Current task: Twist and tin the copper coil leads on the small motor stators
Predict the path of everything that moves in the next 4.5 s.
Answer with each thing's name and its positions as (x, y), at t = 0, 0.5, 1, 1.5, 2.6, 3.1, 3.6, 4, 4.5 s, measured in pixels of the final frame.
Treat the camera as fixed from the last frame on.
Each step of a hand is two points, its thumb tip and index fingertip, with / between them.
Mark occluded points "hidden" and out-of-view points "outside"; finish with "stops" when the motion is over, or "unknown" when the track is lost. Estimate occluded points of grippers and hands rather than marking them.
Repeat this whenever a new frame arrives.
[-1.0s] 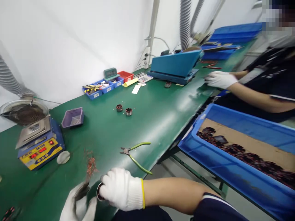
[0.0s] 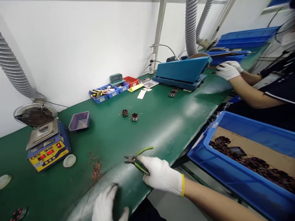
green-handled cutting pliers: (138, 161) (164, 135) (165, 133) stops
copper-wound motor stator: (135, 117) (135, 117) (135, 117) (133, 118) outside outside outside outside outside
right hand: (150, 175)/(136, 158) (155, 140)/(155, 132) (95, 166)/(94, 148) (130, 121)/(135, 114) outside unknown

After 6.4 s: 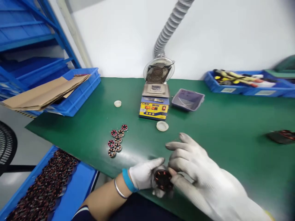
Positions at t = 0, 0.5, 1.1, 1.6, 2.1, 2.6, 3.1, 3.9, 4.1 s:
copper-wound motor stator: (163, 179) (160, 168) (161, 157) (177, 169) (181, 130) (171, 122) (173, 118) (160, 71) (165, 63)
left hand: (163, 159)/(166, 169) (152, 149)/(158, 157) (151, 146)/(159, 149) (165, 156)/(166, 145) (158, 139)/(160, 139) (170, 160)/(173, 159) (171, 163)/(174, 161) (168, 162)/(171, 152) (170, 167)/(173, 157)
right hand: (171, 167)/(171, 174) (175, 172)/(175, 180) (211, 160)/(209, 165) (162, 179)/(159, 159) (178, 140)/(176, 128) (171, 123)/(171, 125) (172, 126)/(172, 116) (159, 82)/(161, 75) (162, 71)/(167, 72)

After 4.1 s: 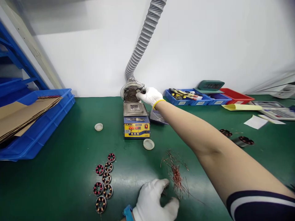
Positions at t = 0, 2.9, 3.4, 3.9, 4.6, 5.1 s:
copper-wound motor stator: (142, 92) outside outside hidden hidden hidden
copper-wound motor stator: (225, 133) (206, 148) (189, 162) stops
copper-wound motor stator: (244, 142) (214, 151) (208, 179) (176, 196) (176, 192) (176, 191)
right hand: (137, 95)/(141, 95) (208, 154)/(207, 143) (210, 187)/(199, 158) (183, 179)/(178, 178) (186, 183)/(185, 189) (190, 186)/(190, 192)

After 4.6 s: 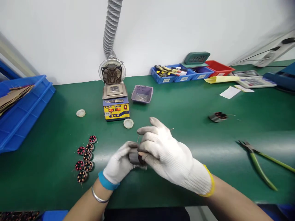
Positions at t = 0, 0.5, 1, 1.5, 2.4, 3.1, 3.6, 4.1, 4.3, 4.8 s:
copper-wound motor stator: (136, 157) (136, 157) (141, 161) (130, 145) (133, 156) (140, 161) (132, 152) (127, 156) (129, 162) (135, 160)
left hand: (128, 144)/(130, 150) (128, 144)/(131, 150) (131, 149)/(140, 157) (125, 137)/(130, 144) (123, 140)/(123, 150) (131, 142)/(144, 154) (128, 142)/(132, 146) (128, 146)/(133, 151) (128, 145)/(139, 155) (130, 142)/(141, 157)
right hand: (140, 149)/(140, 154) (141, 151)/(142, 155) (149, 152)/(153, 158) (149, 156)/(150, 151) (144, 152)/(142, 157) (144, 150)/(144, 155) (174, 127)/(172, 131) (143, 153)/(139, 150) (144, 151)/(144, 156) (146, 158)/(144, 164)

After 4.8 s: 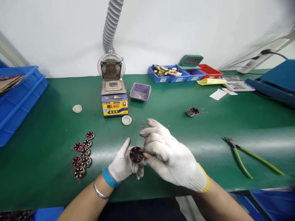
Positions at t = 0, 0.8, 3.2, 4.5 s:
copper-wound motor stator: (136, 155) (129, 143) (132, 149) (136, 145)
left hand: (130, 138)/(141, 152) (124, 135)/(126, 139) (126, 144)/(137, 147) (136, 142)/(134, 141)

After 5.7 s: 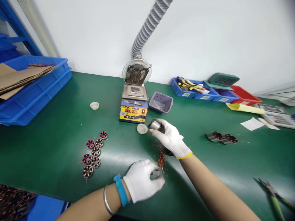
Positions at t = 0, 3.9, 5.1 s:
copper-wound motor stator: (168, 151) (172, 155) (148, 166)
right hand: (152, 129)/(155, 118) (175, 161)/(172, 156) (167, 161)/(167, 166)

